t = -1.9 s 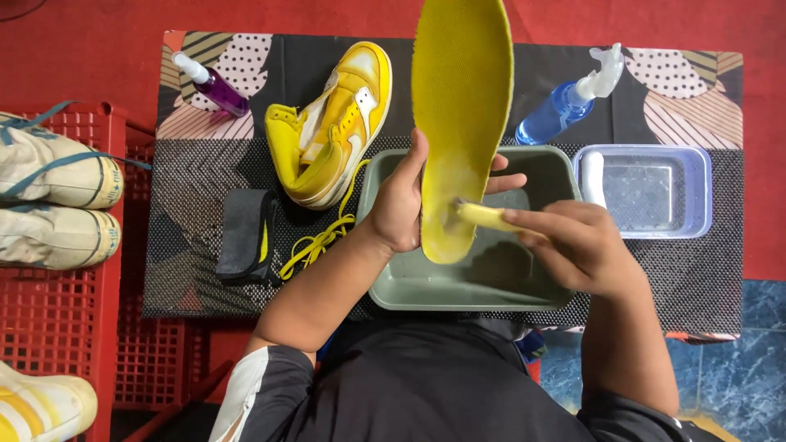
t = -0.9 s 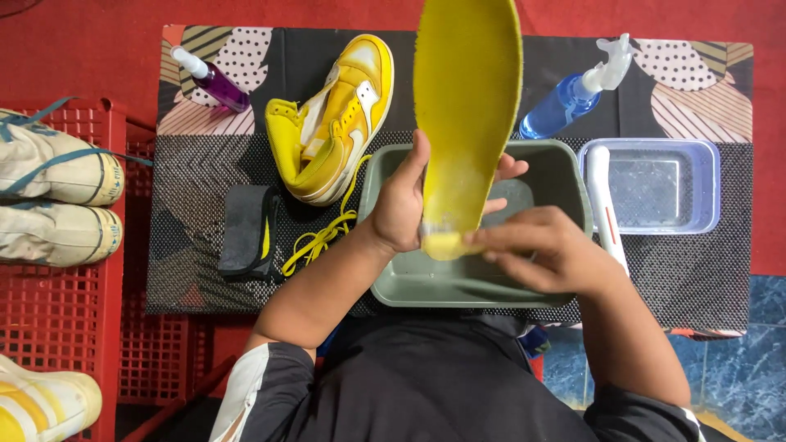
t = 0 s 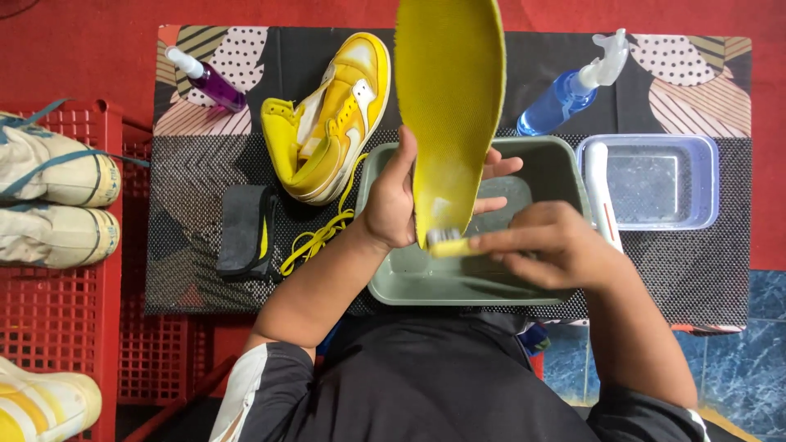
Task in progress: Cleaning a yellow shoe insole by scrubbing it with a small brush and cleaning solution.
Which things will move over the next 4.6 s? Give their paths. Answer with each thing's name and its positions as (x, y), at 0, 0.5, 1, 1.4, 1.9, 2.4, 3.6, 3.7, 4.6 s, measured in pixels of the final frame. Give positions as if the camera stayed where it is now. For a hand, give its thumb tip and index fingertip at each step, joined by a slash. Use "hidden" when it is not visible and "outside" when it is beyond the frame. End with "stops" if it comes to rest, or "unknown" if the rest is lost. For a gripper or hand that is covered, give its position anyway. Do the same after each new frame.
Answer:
yellow shoe insole: (448, 113) (460, 115) (451, 110) (475, 123) (487, 126) (480, 126) (478, 127) (482, 125) (497, 128)
small yellow scrub brush: (462, 247) (467, 226) (488, 267) (484, 190) (507, 158) (495, 223) (541, 164) (498, 199) (493, 194)
left hand: (404, 130)/(494, 152) (412, 128)/(503, 157) (406, 124)/(496, 146) (422, 135)/(512, 163) (430, 132)/(515, 144) (432, 132)/(509, 138) (430, 135)/(503, 140) (432, 134)/(504, 148) (433, 133)/(513, 140)
right hand: (500, 258)/(473, 246) (511, 243)/(488, 229) (528, 270)/(505, 258) (525, 206)/(509, 193) (545, 181)/(531, 164) (536, 237)/(514, 217) (570, 191)/(565, 165) (541, 220)/(522, 194) (538, 213)/(518, 193)

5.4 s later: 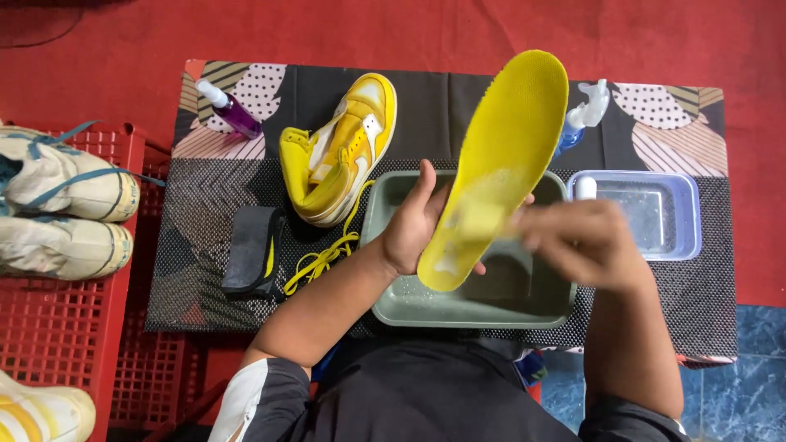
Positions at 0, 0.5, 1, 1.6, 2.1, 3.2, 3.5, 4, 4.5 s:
yellow shoe insole: (497, 169) (489, 162) (475, 157) (471, 153) (470, 149) (480, 156) (481, 151) (491, 158) (496, 157)
small yellow scrub brush: (494, 222) (500, 188) (471, 270) (474, 259) (482, 221) (528, 168) (518, 179) (504, 217) (522, 189)
right hand: (535, 235)/(521, 235) (533, 212)/(522, 193) (510, 282)/(487, 266) (516, 271)/(496, 254) (523, 242)/(504, 230) (554, 199)/(554, 174) (551, 204)/(544, 184) (540, 234)/(529, 223) (557, 210)/(550, 192)

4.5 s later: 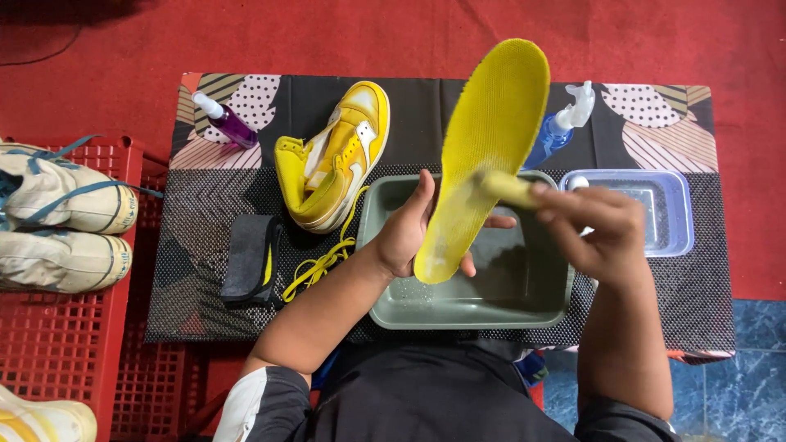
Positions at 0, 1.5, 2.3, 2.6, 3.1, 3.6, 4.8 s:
yellow shoe insole: (485, 160) (467, 151) (486, 167) (492, 165) (488, 160) (487, 157) (465, 201)
small yellow scrub brush: (512, 190) (509, 175) (491, 216) (510, 175) (477, 200) (480, 186) (465, 231)
left hand: (423, 172)/(497, 174) (417, 162)/(483, 168) (436, 181)/(502, 189) (438, 179)/(500, 191) (434, 178)/(487, 187) (422, 171)/(488, 182) (440, 161)/(485, 174)
right hand: (547, 210)/(539, 193) (532, 213)/(529, 189) (528, 235)/(517, 221) (551, 205)/(540, 192) (513, 221)/(506, 205) (505, 215)/(498, 191) (497, 244)/(480, 230)

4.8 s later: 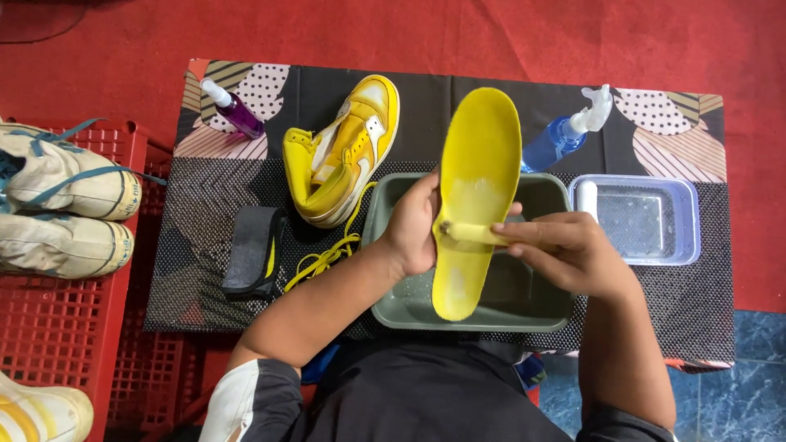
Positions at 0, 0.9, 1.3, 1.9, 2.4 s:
yellow shoe insole: (475, 203) (460, 263) (461, 262) (458, 258) (454, 252)
small yellow scrub brush: (475, 233) (472, 234) (473, 234) (491, 233) (508, 208)
left hand: (452, 161)/(497, 176) (421, 210)/(473, 228) (418, 212)/(469, 232) (421, 218)/(474, 234) (415, 214)/(476, 225)
right hand: (508, 247)/(491, 232) (504, 255)/(490, 237) (497, 260)/(484, 243) (526, 257)/(516, 240) (537, 237)/(530, 213)

